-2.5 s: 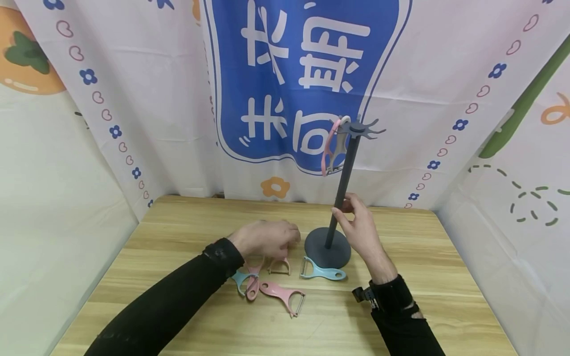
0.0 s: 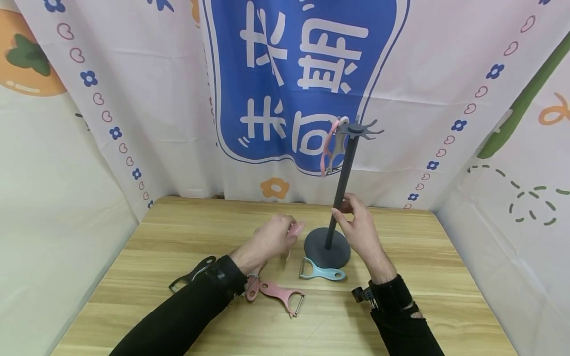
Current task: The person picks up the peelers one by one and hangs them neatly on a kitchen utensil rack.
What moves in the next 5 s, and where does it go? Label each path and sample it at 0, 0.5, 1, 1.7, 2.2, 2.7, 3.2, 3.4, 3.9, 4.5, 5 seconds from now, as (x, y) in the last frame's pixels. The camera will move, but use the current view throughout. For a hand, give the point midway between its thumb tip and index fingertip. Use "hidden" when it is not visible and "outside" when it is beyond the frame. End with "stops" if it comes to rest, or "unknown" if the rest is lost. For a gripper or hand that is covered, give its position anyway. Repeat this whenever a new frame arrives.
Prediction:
pink peeler: (291, 236) (297, 219) (298, 204) (300, 186) (301, 170) (310, 158) (321, 148) (325, 145) (329, 144) (332, 148) (331, 149)
left hand: (290, 230) (295, 213) (293, 202) (292, 185) (294, 169) (301, 157) (312, 149) (315, 148) (319, 147) (321, 152) (319, 155)

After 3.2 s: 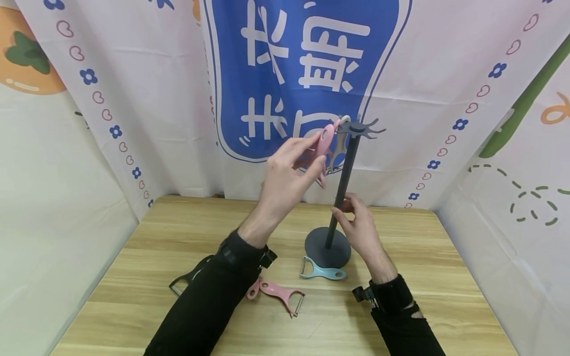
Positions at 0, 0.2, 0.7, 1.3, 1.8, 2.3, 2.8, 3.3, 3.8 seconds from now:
pink peeler: (322, 147) (326, 144) (330, 143) (333, 147) stops
left hand: (314, 148) (316, 147) (320, 146) (322, 151) (320, 155) (318, 157) (310, 162) (303, 174) (302, 193)

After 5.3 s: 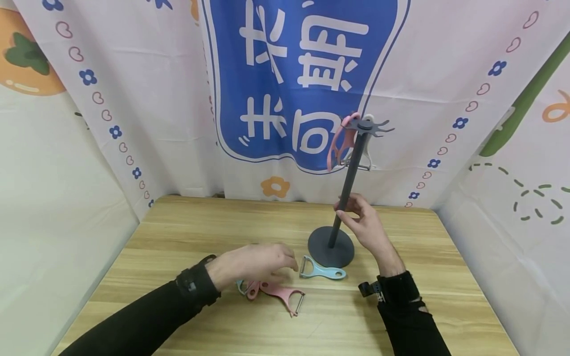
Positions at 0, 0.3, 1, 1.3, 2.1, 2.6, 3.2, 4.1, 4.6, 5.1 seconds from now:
pink peeler: (283, 294) (284, 294) (285, 295) (282, 289) (278, 281) (281, 277) (283, 271) (287, 251) (288, 235) (291, 219)
left hand: (283, 276) (281, 292) (279, 292) (278, 288) (280, 279) (280, 260) (278, 265) (282, 246) (285, 230) (288, 214)

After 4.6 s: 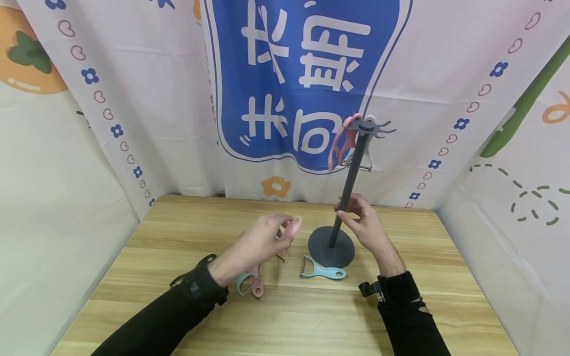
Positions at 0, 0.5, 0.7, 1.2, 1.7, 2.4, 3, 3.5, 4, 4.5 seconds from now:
pink peeler: (289, 234) (292, 219) (293, 213) (295, 201) (302, 188) (313, 171) (322, 153) (328, 145) (335, 140) (340, 143)
left hand: (285, 229) (288, 214) (288, 210) (291, 198) (296, 186) (305, 168) (313, 154) (319, 146) (324, 144) (329, 150)

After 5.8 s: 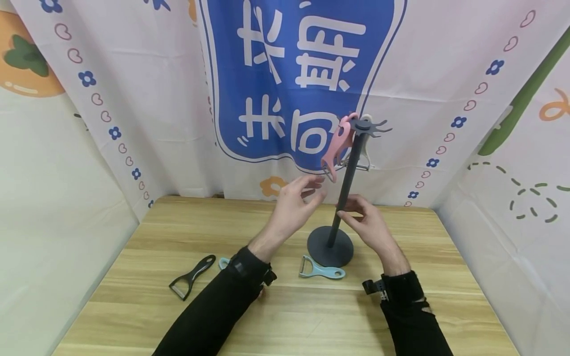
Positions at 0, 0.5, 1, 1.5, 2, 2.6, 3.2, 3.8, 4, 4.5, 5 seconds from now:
dark grey utensil rack: (345, 191) (345, 191) (345, 191) (345, 191) (320, 185) (290, 181) (271, 180) stops
pink peeler: (341, 145) (341, 145) (341, 145) (341, 145) (317, 139) (281, 132) (261, 132) stops
pink peeler: (334, 148) (334, 148) (334, 148) (334, 148) (308, 141) (270, 136) (247, 137) stops
left hand: (316, 187) (332, 204) (335, 210) (335, 210) (314, 204) (286, 199) (270, 198) stops
right hand: (332, 206) (343, 201) (347, 199) (348, 199) (345, 200) (342, 203) (325, 218) (312, 253) (312, 261) (315, 272) (315, 271)

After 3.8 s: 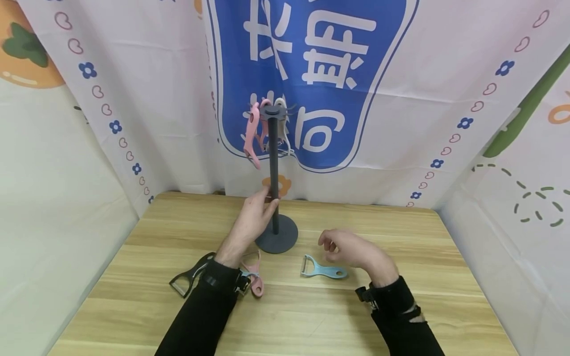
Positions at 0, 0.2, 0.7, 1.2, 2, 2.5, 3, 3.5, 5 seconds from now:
dark grey utensil rack: (274, 179) (274, 179) (274, 178) (275, 179) (275, 179) (275, 179) (274, 180) (275, 180) (289, 188)
pink peeler: (265, 130) (265, 130) (265, 130) (265, 130) (265, 130) (265, 130) (265, 130) (265, 130) (284, 138)
pink peeler: (251, 133) (251, 133) (251, 133) (251, 133) (251, 133) (251, 133) (251, 133) (251, 133) (270, 141)
light blue peeler: (322, 270) (322, 270) (320, 269) (319, 264) (317, 266) (317, 265) (319, 261) (319, 261) (325, 231)
left hand: (271, 196) (271, 196) (271, 196) (271, 195) (271, 195) (271, 197) (271, 197) (272, 197) (286, 208)
right hand: (314, 252) (314, 260) (317, 271) (317, 270) (313, 266) (312, 266) (310, 264) (310, 264) (318, 229)

